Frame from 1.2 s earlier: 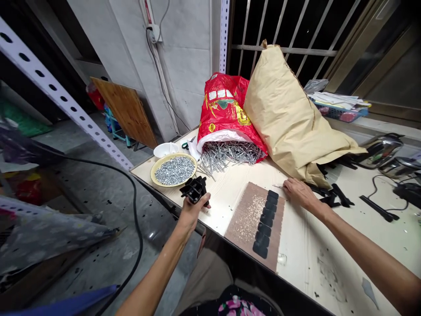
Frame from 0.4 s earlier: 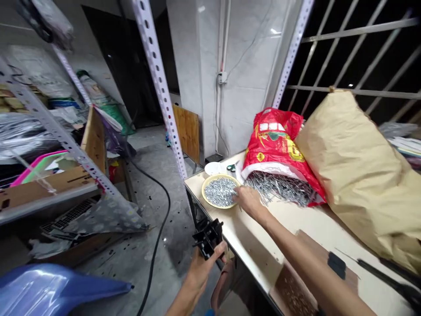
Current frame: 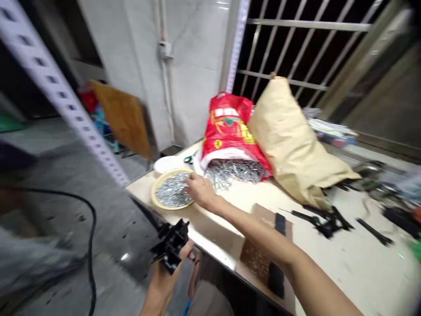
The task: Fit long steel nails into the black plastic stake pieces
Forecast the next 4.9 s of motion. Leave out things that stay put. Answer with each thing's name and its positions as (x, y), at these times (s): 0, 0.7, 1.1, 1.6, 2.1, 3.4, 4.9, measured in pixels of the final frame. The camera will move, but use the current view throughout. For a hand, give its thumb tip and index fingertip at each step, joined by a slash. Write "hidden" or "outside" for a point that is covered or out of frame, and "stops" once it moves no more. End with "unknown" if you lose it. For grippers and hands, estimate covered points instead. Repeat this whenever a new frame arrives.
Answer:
bunch of black plastic stakes: (171, 244) (234, 209) (234, 210) (235, 214) (224, 207) (226, 213) (226, 203)
long steel nail: hidden (257, 173) (267, 170) (254, 200) hidden hidden hidden
left hand: (196, 240)/(191, 239) (252, 218)/(245, 218) (249, 216)/(242, 213) (247, 221)/(239, 208) (240, 212)/(233, 209) (233, 218)/(228, 205) (243, 213)/(234, 208)
right hand: (190, 189)/(190, 187) (261, 178)/(257, 178) (272, 174)/(268, 170) (259, 197)/(255, 194) (236, 187)/(234, 189) (233, 190)/(233, 190) (248, 183)/(244, 183)

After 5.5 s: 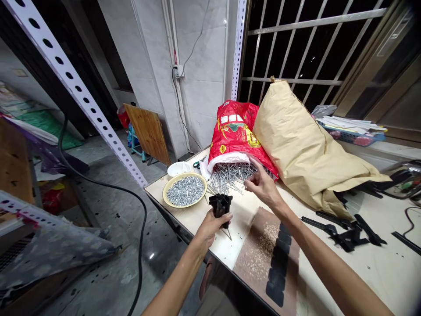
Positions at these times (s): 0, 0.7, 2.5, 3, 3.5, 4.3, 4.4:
bunch of black plastic stakes: (221, 205) (224, 207) (224, 197) (230, 186) (221, 194) (227, 187) (230, 186)
long steel nail: (243, 182) (228, 193) hidden hidden hidden hidden hidden
left hand: (234, 216)/(227, 213) (239, 217)/(232, 214) (239, 205)/(233, 204) (240, 190)/(237, 190) (226, 185)/(225, 189) (226, 186)/(225, 189) (229, 188)/(227, 190)
right hand: (247, 186)/(245, 171) (233, 194)/(230, 184) (244, 179)/(240, 172) (239, 181)/(233, 182) (226, 180)/(229, 172) (229, 184)/(228, 182) (231, 185)/(231, 182)

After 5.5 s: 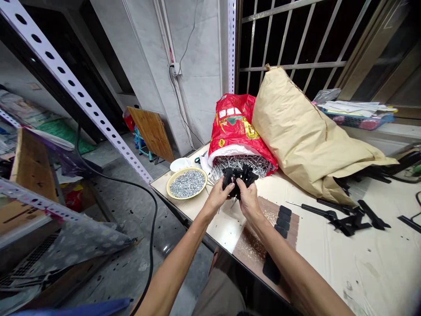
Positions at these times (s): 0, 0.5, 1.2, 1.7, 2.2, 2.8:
bunch of black plastic stakes: (238, 179) (238, 177) (243, 192) (248, 191) stops
single black stake with nail: hidden hidden hidden (268, 214) (322, 305) (342, 255)
left hand: (237, 185)/(235, 178) (241, 188)/(240, 183) (238, 196)/(240, 191) (265, 207)/(276, 190) (310, 270)/(347, 274) (255, 233)/(259, 229)
right hand: (240, 179)/(242, 174) (242, 176)/(240, 172) (263, 193)/(265, 182) (264, 198)/(262, 208) (296, 245)/(287, 242) (329, 247)/(318, 235)

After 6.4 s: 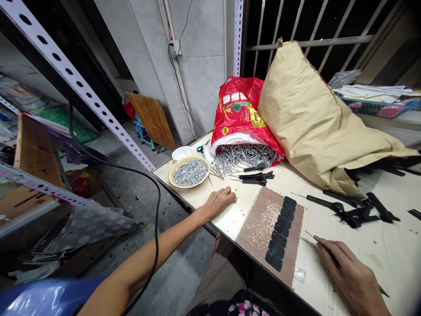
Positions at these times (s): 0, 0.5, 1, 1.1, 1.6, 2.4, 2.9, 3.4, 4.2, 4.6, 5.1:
single black stake with nail: (332, 257) (334, 259) (335, 250) (328, 243) (264, 190) (274, 198) (280, 204) (278, 207) (291, 213) (336, 222) (336, 231)
left hand: (236, 200)/(233, 201) (235, 187)/(234, 189) (235, 181)/(237, 187) (235, 180)/(236, 184) (238, 181)/(239, 184) (245, 185)/(245, 182) (251, 189)/(250, 189) (252, 190)/(252, 191) (264, 199)/(264, 197) (272, 221)/(274, 204) (266, 215)/(268, 201)
right hand: (323, 254)/(318, 241) (323, 255)/(317, 241) (325, 250)/(318, 235) (318, 239)/(312, 227) (253, 190)/(247, 182) (258, 193)/(253, 190) (260, 197)/(259, 197) (259, 197)/(258, 196) (283, 207)/(277, 207) (301, 216)/(296, 219) unknown

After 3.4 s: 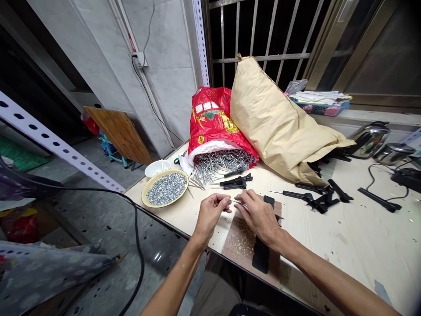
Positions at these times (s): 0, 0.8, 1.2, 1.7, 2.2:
single black stake with nail: (257, 211) (269, 214) (308, 215) (309, 222) (310, 231)
left hand: (230, 199)/(231, 199) (243, 206)/(244, 203) (254, 225)/(254, 208) (248, 221)/(248, 206) (247, 220)/(248, 206)
right hand: (238, 204)/(237, 203) (261, 210)/(256, 210) (279, 215)/(276, 218) unknown

